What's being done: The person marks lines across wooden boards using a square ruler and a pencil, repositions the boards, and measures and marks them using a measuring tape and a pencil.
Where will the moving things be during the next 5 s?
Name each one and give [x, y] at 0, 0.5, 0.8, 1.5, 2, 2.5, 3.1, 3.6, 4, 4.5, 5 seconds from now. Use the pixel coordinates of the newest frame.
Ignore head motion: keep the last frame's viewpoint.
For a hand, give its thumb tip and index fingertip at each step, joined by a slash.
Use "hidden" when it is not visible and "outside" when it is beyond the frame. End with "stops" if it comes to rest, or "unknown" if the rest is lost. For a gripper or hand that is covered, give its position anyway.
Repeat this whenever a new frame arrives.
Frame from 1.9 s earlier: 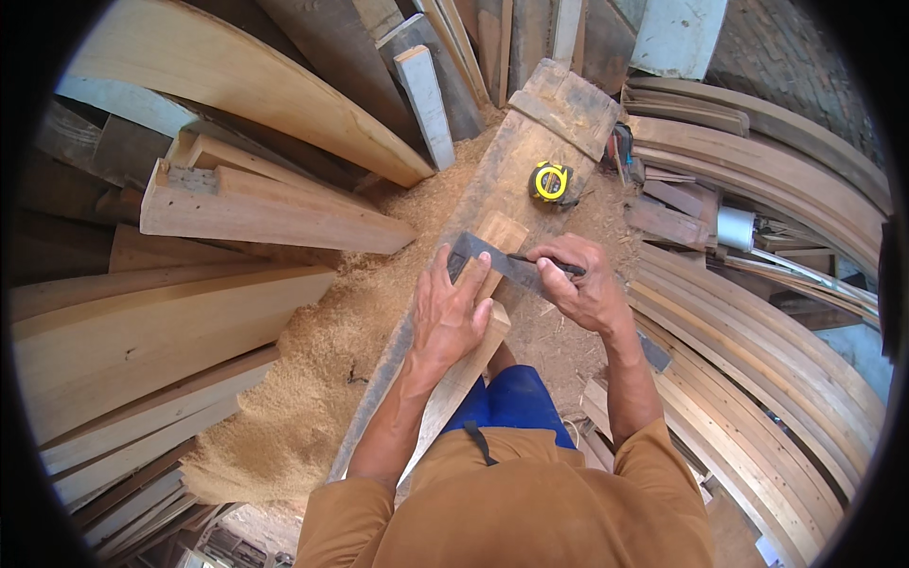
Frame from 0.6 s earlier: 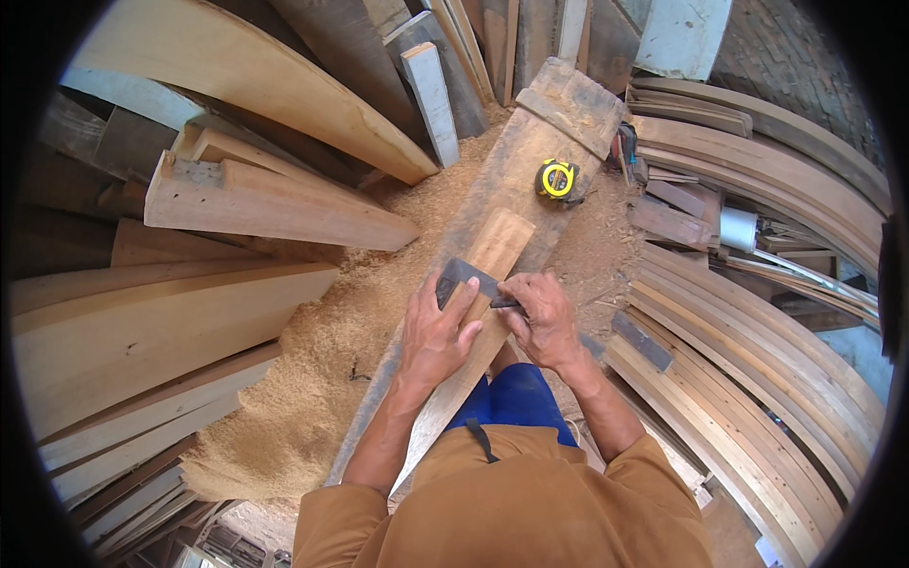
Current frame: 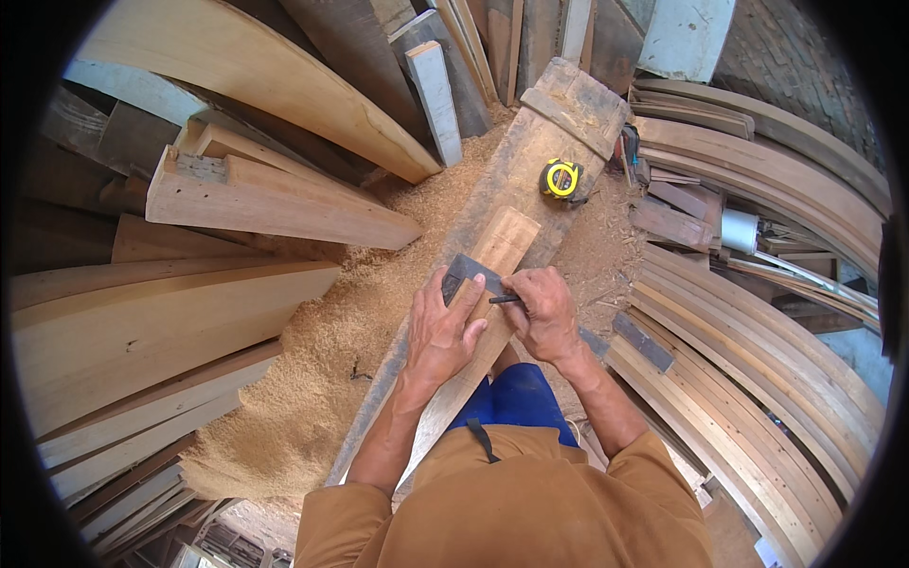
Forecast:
metal square ruler: [490, 280] [494, 284] [496, 286] [492, 281] [495, 280] [494, 298] [488, 288] [490, 286] [493, 289] stops
black pencil: [506, 300] [507, 298] [562, 282] [544, 286] [524, 273] [539, 288] [505, 303] [508, 299] [519, 279] [540, 305] [542, 300]
right hand: [508, 304]/[508, 284] [508, 303]/[509, 284] [539, 284]/[540, 266] [536, 287]/[531, 281] [519, 276]/[513, 268] [529, 300]/[531, 287] [507, 312]/[509, 293] [509, 307]/[510, 288] [516, 285]/[513, 272] [532, 305]/[526, 300] [531, 296]/[529, 291]

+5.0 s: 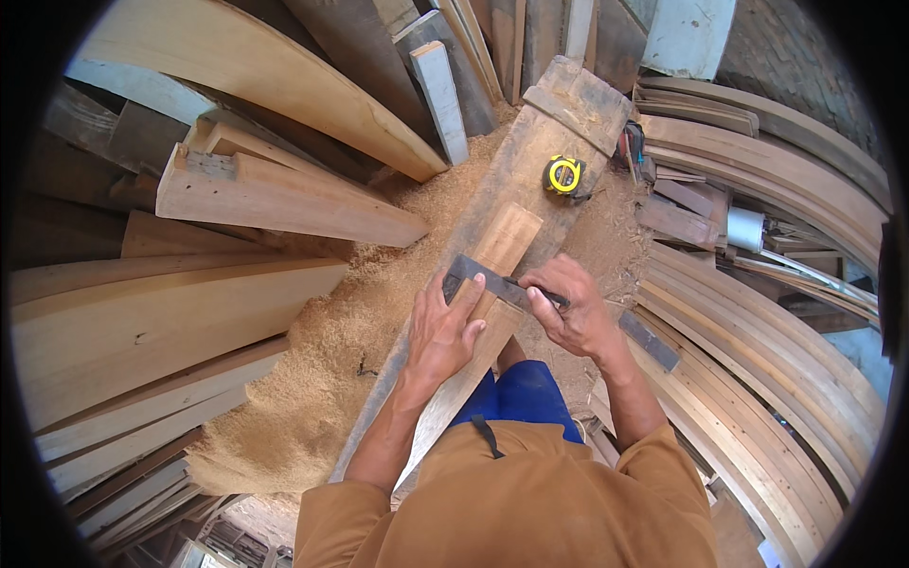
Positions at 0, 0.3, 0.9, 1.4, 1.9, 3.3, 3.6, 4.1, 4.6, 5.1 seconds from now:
black pencil: [543, 294] [545, 320] [576, 261] [540, 213] [527, 247] [502, 277] [497, 291] [486, 308] [498, 251] [468, 203]
long pale wooden board: [428, 352] [428, 352] [423, 369] [413, 372] [402, 386] [396, 410] [397, 411] [395, 410] [405, 401] [406, 399]
long pale wooden board: [445, 399] [445, 399] [445, 399] [421, 422] [440, 405] [444, 402] [453, 393] [455, 394] [457, 393] [459, 388]
left hand: [480, 326]/[484, 277] [481, 329]/[481, 284] [493, 346]/[459, 311] [468, 333]/[430, 311] [449, 364]/[418, 341] [445, 431]/[431, 398] stops
right hand: [532, 290]/[530, 285] [529, 329]/[535, 325] [561, 266]/[559, 269] [524, 222]/[533, 196] [515, 252]/[514, 230] [495, 291]/[509, 277] [493, 303]/[506, 287] [485, 317]/[499, 304] [493, 261]/[501, 250] [456, 221]/[460, 232]

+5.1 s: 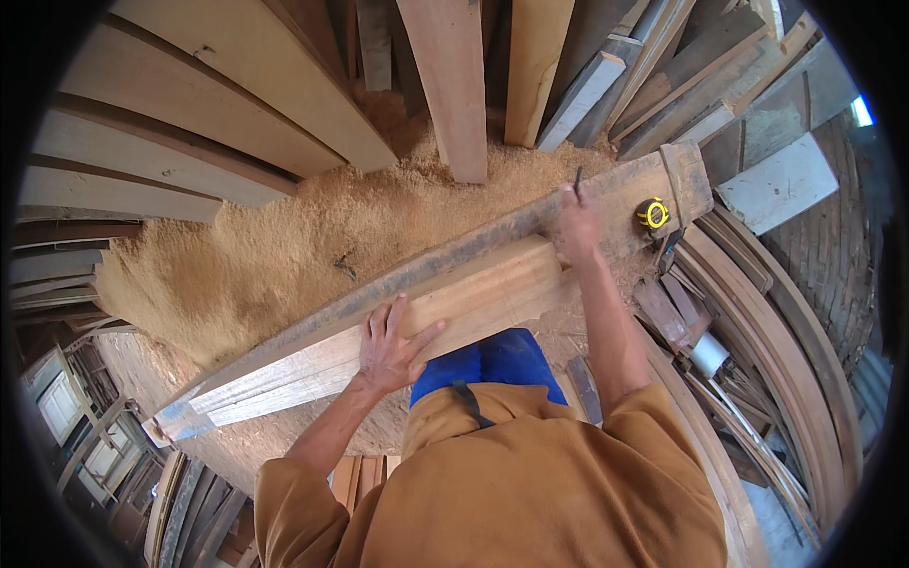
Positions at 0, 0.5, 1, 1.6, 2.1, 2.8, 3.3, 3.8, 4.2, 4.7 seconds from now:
black pencil: [578, 182] [572, 184] [553, 184] [603, 185] [575, 182] stops
long pale wooden board: [412, 308] [407, 312] [358, 341] [384, 321] stops
long pale wooden board: [445, 329] [442, 332] [380, 363] [413, 343] stops
left hand: [422, 365]/[442, 326] [423, 366]/[441, 326] [429, 362]/[451, 318] [399, 371]/[405, 323] [397, 374]/[406, 329] stops
right hand: [558, 188]/[554, 198] [556, 187]/[552, 198] [542, 194]/[544, 202] [578, 185]/[573, 194] [561, 180]/[556, 197] [555, 176]/[555, 197] [559, 178]/[560, 198] [563, 175]/[562, 195] [554, 179]/[555, 200] [556, 180]/[555, 200]

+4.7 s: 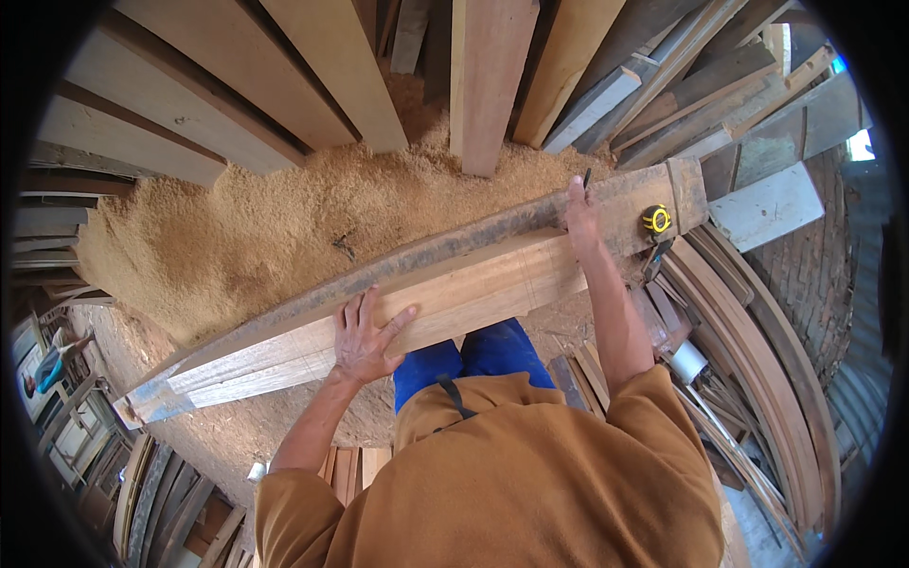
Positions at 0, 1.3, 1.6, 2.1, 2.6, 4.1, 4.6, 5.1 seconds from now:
black pencil: [587, 180] [632, 193] [604, 175] [600, 172] [603, 175] [425, 285] [423, 275] [420, 271]
long pale wooden board: [393, 297] [394, 299] [392, 298] [393, 299] [394, 298] [325, 323] [321, 317] [317, 315]
long pale wooden board: [425, 321] [426, 322] [426, 323] [425, 323] [426, 321] [345, 347] [343, 340] [340, 338]
right hand: [573, 178]/[568, 196] [615, 193]/[609, 202] [592, 173]/[584, 188] [589, 174]/[581, 188] [591, 177]/[583, 190] [448, 332]/[424, 263] [447, 326]/[429, 258] [452, 316]/[426, 255]

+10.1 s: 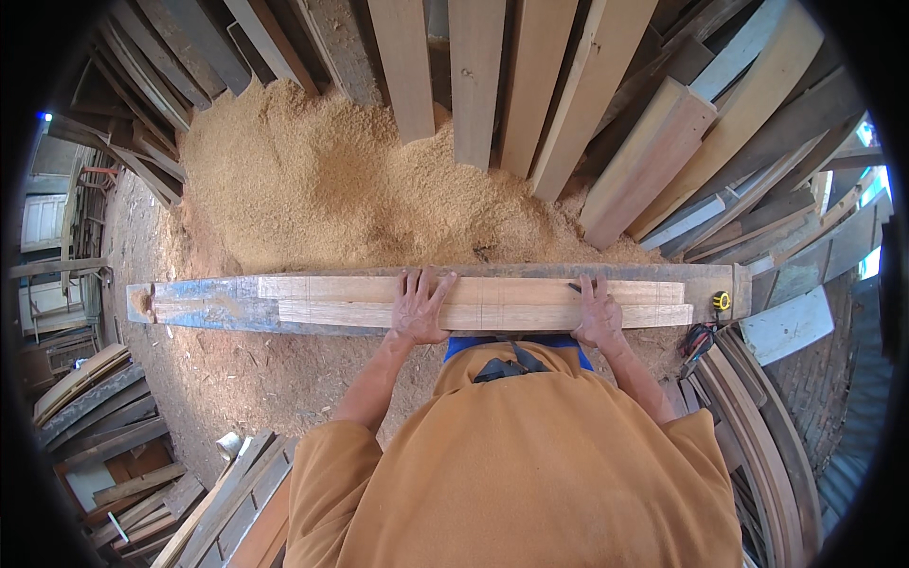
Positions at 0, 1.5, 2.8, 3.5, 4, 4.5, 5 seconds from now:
black pencil: [575, 287] [550, 270] [595, 256] [572, 277] stops
right hand: [579, 334]/[587, 274] [540, 298]/[552, 275] [585, 251]/[586, 239] [568, 270]/[571, 269] stops

